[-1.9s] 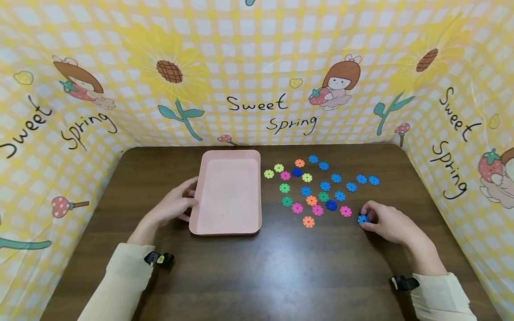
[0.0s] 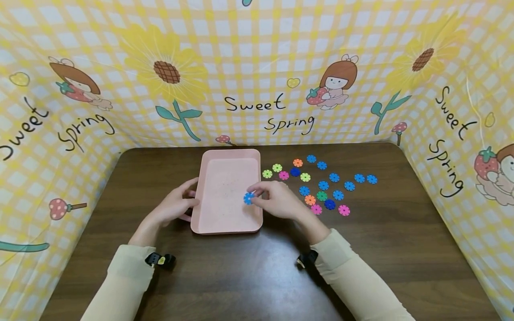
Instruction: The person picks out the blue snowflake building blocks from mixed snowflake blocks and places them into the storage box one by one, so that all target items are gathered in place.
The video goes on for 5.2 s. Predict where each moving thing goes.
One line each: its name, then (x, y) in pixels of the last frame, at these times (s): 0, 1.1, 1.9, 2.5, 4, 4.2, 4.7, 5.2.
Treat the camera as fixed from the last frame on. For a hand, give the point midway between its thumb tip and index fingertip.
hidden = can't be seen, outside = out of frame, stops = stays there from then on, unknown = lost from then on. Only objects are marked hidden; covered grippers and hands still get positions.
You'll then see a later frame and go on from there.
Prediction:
blue snowflake block: (249, 198) (219, 217) stops
blue snowflake block: (304, 191) (304, 191) (304, 191) hidden (303, 190) (303, 189) (302, 189) (292, 187)
right hand: (241, 195) (212, 214) (224, 198) (268, 185) (295, 190) (295, 190) (295, 187) (283, 183)

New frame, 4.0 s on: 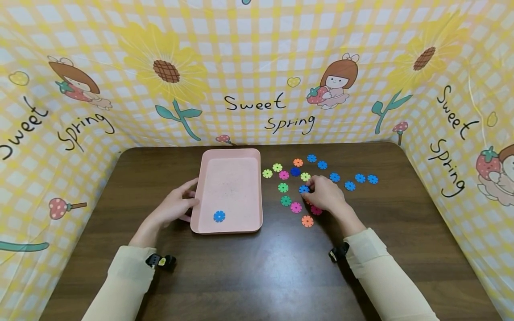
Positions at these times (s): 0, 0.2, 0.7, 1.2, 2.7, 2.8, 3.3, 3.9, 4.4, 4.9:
blue snowflake block: (304, 190) (303, 189) (302, 189) (292, 187) (223, 199) (222, 200) stops
right hand: (295, 190) (295, 190) (295, 187) (283, 183) (215, 197) (215, 198) (213, 200) (218, 196) (248, 188) (288, 181)

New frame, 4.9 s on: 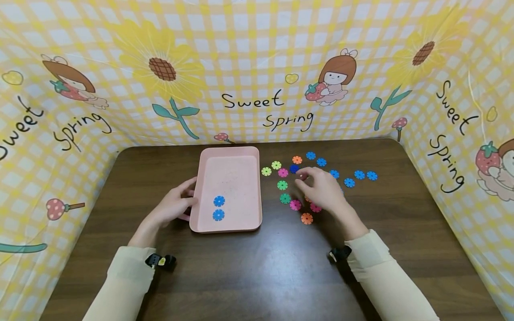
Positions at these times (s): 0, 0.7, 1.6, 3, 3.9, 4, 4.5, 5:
blue snowflake block: (338, 192) (338, 192) (339, 191) (313, 178) (255, 180) (249, 180) (226, 184) (221, 188)
right hand: (287, 179) (326, 186) (328, 192) (305, 176) (247, 177) (241, 177) (219, 181) (214, 184)

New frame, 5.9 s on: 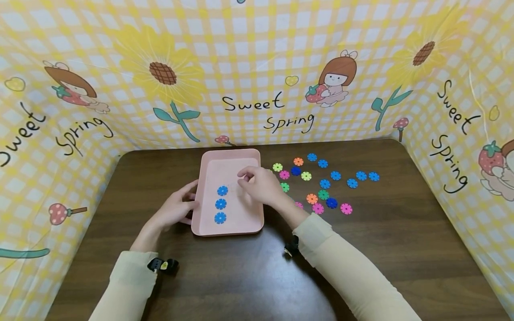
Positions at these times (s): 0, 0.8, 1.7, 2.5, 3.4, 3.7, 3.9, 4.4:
blue snowflake block: (324, 184) hidden (324, 183) (325, 182) (305, 176) (287, 175) (273, 175) (244, 178)
right hand: (231, 178) (287, 175) (314, 182) (315, 182) (296, 173) (279, 173) (265, 173) (237, 176)

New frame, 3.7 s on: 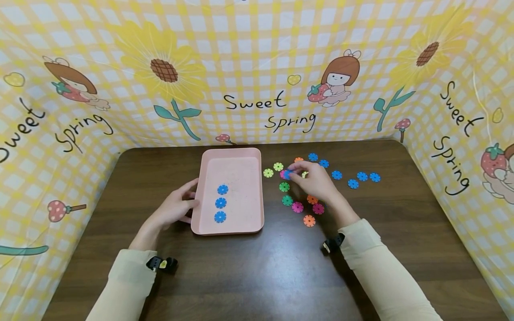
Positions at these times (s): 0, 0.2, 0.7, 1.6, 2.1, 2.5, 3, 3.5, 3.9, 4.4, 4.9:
blue snowflake block: (288, 175) (274, 175) (245, 178) (228, 177) stops
right hand: (279, 173) (266, 173) (237, 175) (219, 175) (218, 175) (217, 174) (241, 158) (278, 148) (295, 149) (309, 157) (314, 163)

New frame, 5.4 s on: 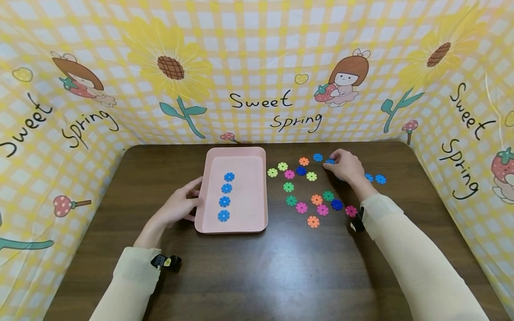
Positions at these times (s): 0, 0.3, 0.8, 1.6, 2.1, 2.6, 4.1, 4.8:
blue snowflake block: (330, 161) (329, 164) (320, 163) (279, 160) (252, 162) (242, 163) (231, 166) (231, 166)
right hand: (318, 162) (319, 161) (311, 159) (270, 157) (244, 160) (233, 161) (228, 160) (271, 155)

